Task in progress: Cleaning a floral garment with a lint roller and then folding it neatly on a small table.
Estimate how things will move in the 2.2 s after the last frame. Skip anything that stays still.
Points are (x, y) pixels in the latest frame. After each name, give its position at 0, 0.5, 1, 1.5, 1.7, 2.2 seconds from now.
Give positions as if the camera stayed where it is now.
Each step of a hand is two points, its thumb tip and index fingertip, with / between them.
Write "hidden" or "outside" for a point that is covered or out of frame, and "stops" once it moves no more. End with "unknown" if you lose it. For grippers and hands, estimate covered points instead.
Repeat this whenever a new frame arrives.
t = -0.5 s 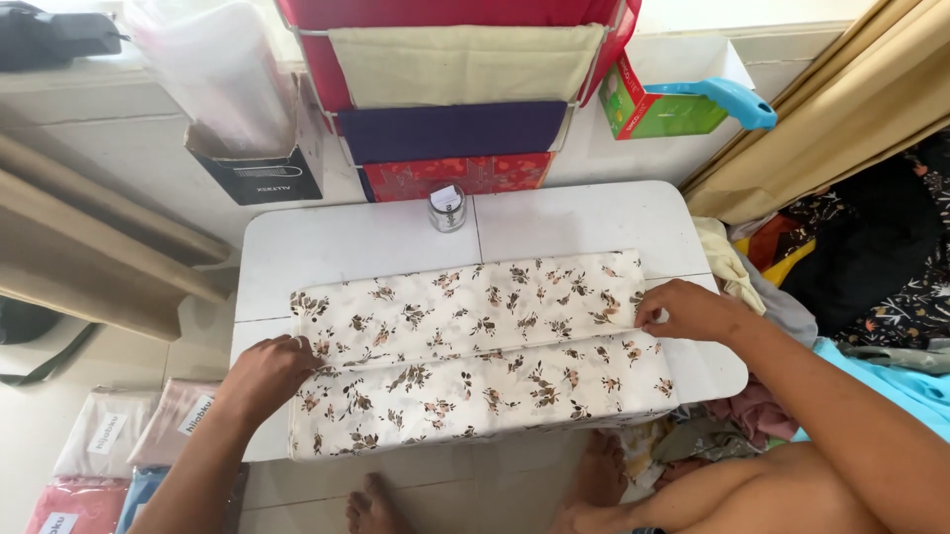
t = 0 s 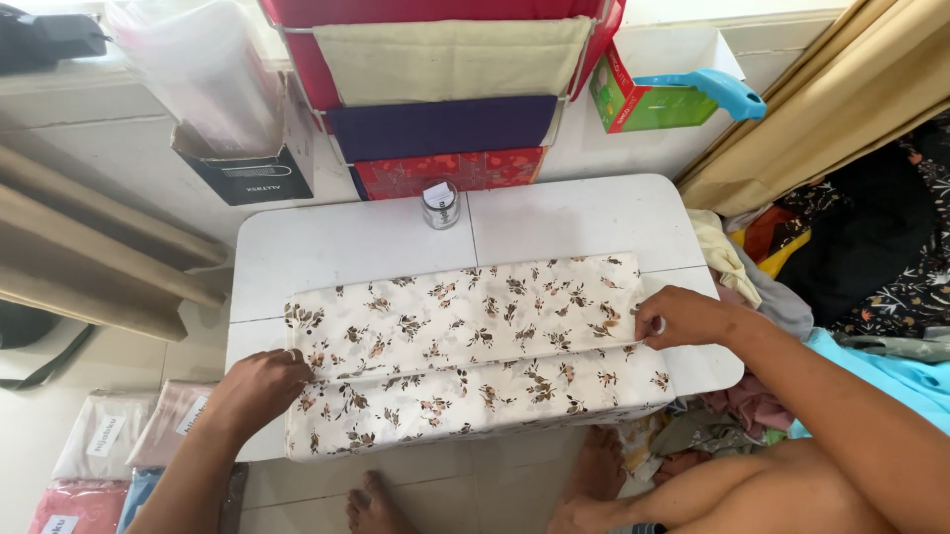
left hand: (300, 384)/(306, 384) (298, 405)/(308, 404) (326, 427)/(308, 421) (308, 423)/(308, 401) (297, 334)/(310, 305) (314, 312)/(320, 302)
right hand: (651, 343)/(643, 342) (654, 353)/(647, 352) (646, 361)/(648, 358) (644, 361)/(649, 353) (617, 287)/(613, 276) (615, 272)/(611, 263)

